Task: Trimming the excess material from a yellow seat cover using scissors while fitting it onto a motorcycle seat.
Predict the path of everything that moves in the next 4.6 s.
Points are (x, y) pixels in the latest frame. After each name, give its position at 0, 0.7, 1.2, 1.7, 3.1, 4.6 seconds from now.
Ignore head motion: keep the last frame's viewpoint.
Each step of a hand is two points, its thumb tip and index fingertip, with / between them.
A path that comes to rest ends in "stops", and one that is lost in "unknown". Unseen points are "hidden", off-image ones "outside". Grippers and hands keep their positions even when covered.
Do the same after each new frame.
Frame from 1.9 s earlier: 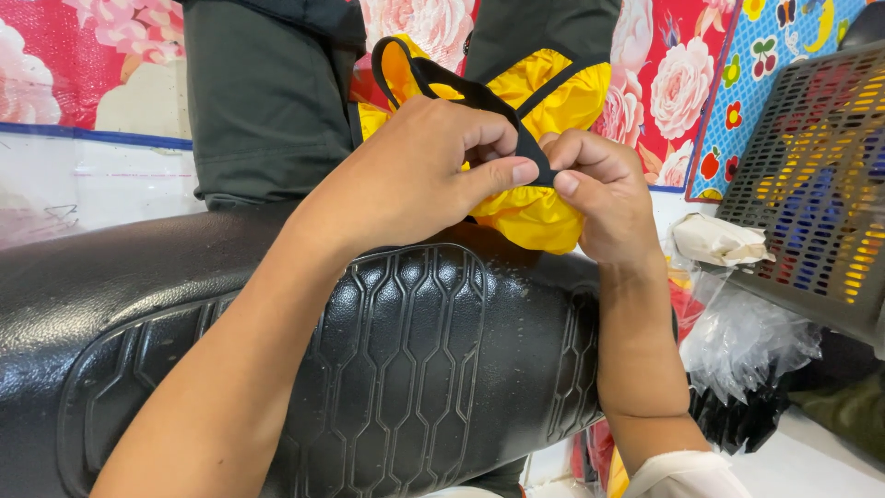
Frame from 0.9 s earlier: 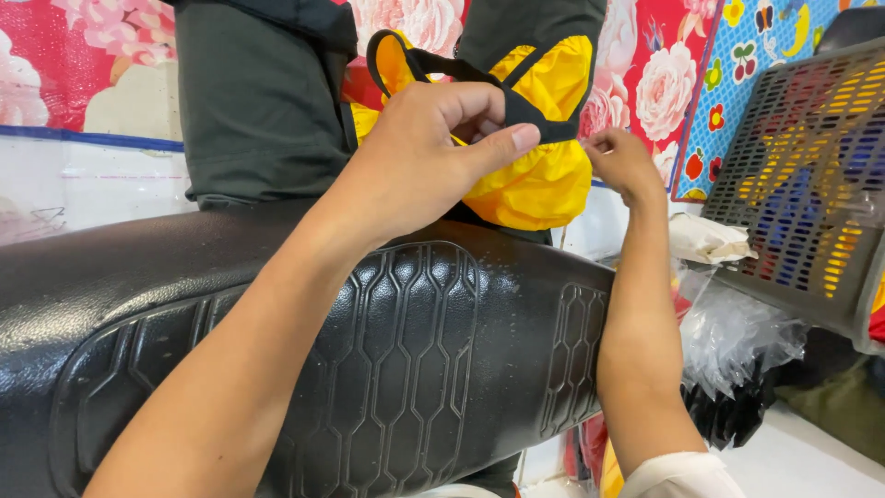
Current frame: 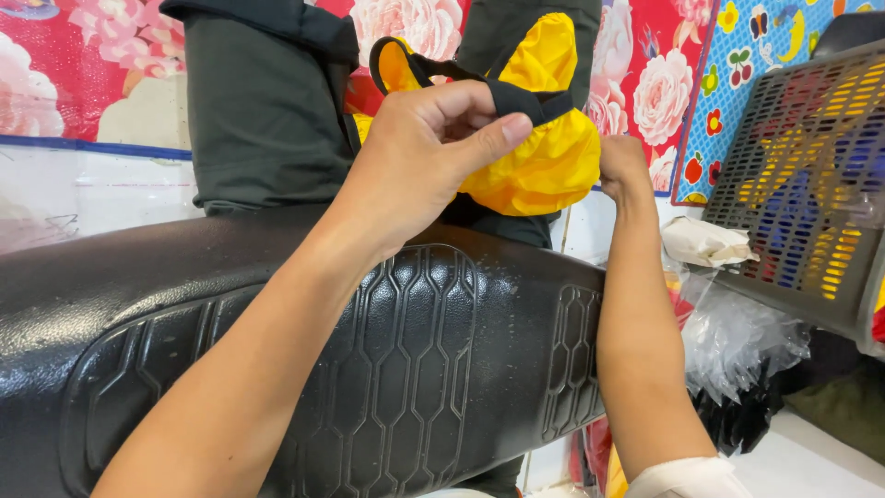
yellow seat cover with black straps: (514, 125) (509, 110) (509, 109) (510, 113) (495, 116) (498, 113)
small black-handled scissors: hidden (605, 129) (590, 138) (588, 143) (585, 142) (585, 127)
left hand: (519, 131)/(520, 132) (499, 93)/(492, 122) (505, 109)/(505, 92) (504, 116)/(503, 102) (498, 123)/(479, 123) (490, 109)/(476, 118)
right hand: (586, 130)/(590, 141) (606, 176)/(641, 132) (599, 194)/(628, 145) (602, 191)/(630, 144) (598, 178)/(627, 137) (599, 142)/(629, 126)

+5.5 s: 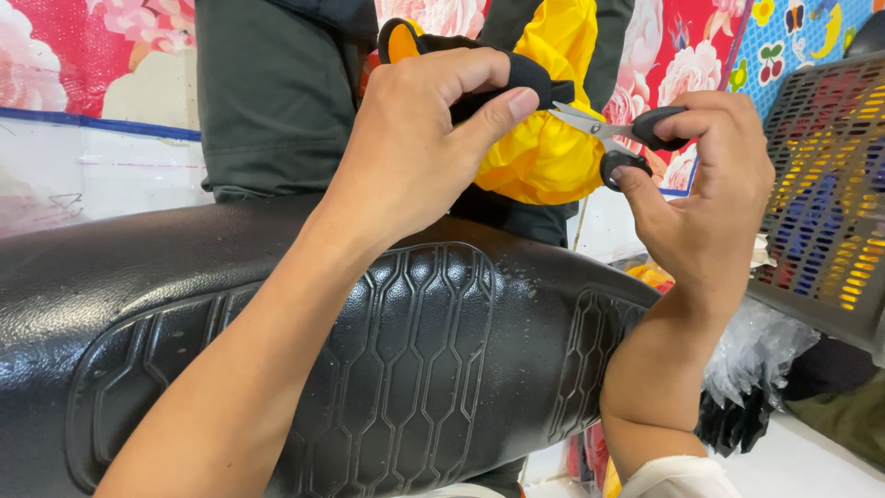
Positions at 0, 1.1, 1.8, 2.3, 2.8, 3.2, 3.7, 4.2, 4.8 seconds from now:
small black-handled scissors: (613, 134) (607, 132) (611, 130) (612, 134) (602, 141) (598, 140) (600, 138) (615, 134) (594, 144)
left hand: (519, 104)/(508, 98) (514, 107)/(501, 102) (514, 110)/(495, 112) (516, 108)/(501, 113) (504, 107)/(495, 115) (499, 103)/(493, 114) (500, 103)/(492, 123) stops
right hand: (622, 176)/(659, 138) (610, 155)/(652, 136) (613, 154)/(653, 140) (615, 166)/(655, 138) (612, 173)/(648, 143) (608, 162)/(643, 141) (613, 157)/(645, 139) (617, 165)/(656, 138) (600, 169)/(636, 146)

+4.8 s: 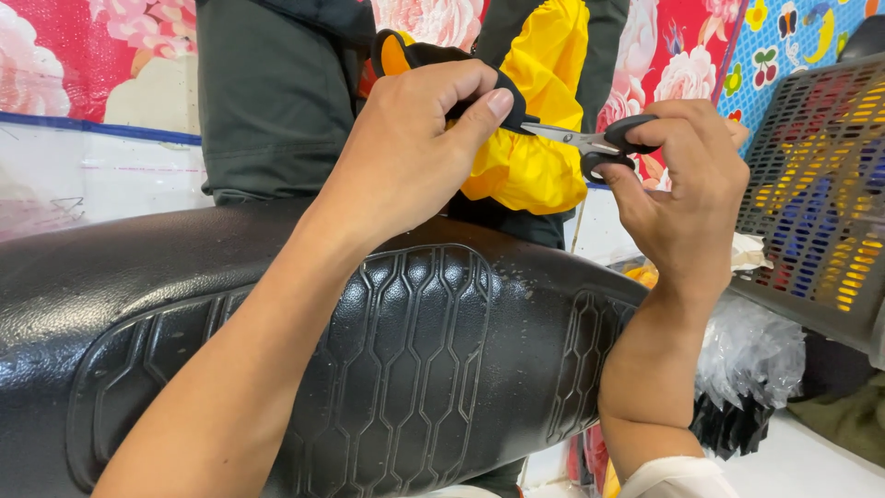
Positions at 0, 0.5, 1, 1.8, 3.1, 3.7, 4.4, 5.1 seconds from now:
small black-handled scissors: (589, 142) (588, 140) (660, 120) (594, 151) hidden hidden hidden hidden
left hand: (495, 105)/(487, 123) (495, 104)/(488, 120) (493, 119)/(506, 114) (506, 152)/(526, 154) (528, 164)/(544, 142) (522, 173)/(532, 148) (540, 165)/(555, 131) (546, 190)/(579, 139)
right hand: (595, 167)/(631, 144) (600, 171)/(626, 144) (654, 141)/(657, 137) (594, 173)/(597, 163) (630, 169)/(649, 108) (545, 156)/(551, 120) (581, 135)/(589, 168) (564, 156)/(612, 138)

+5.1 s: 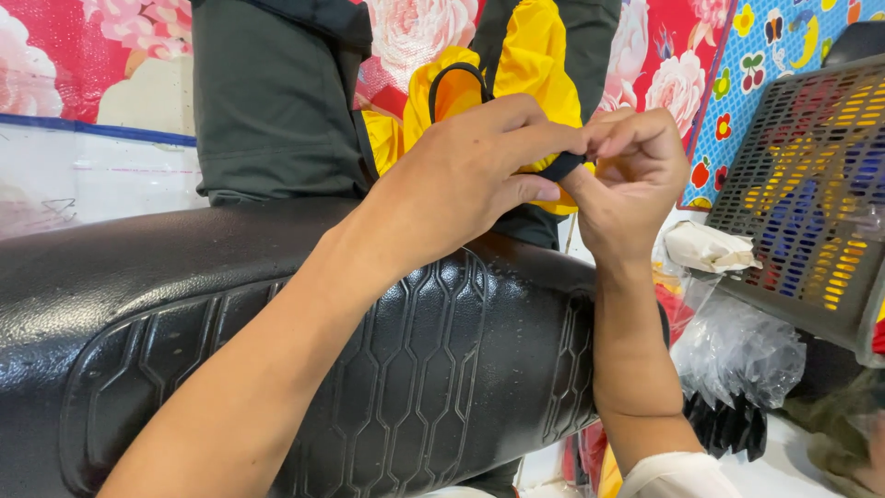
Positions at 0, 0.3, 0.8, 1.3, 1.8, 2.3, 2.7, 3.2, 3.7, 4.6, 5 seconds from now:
yellow seat cover with black straps: (505, 118) (511, 114) (526, 111) (517, 119) (520, 118) (528, 115) (521, 106) (516, 97) (514, 93) stops
small black-handled scissors: hidden hidden hidden hidden hidden hidden (698, 85) (631, 148) (633, 152) (630, 148) (626, 147)
left hand: (549, 195)/(581, 145) (564, 190)/(573, 151) (559, 178)/(550, 152) (562, 172)/(582, 132) (552, 139)/(593, 95) (562, 150)/(575, 112) (560, 154)/(574, 110) (553, 147)/(565, 103) (550, 145)/(567, 102) (545, 143)/(563, 100) (537, 136)/(554, 93)
right hand: (565, 161)/(612, 144) (618, 123)/(632, 112) (580, 160)/(587, 159) (585, 162)/(587, 149) (588, 165)/(590, 157) (592, 151)/(595, 147) (676, 98)/(722, 87) (622, 199)/(680, 141) (623, 193)/(678, 147) (635, 172)/(668, 154) (628, 173)/(663, 155)

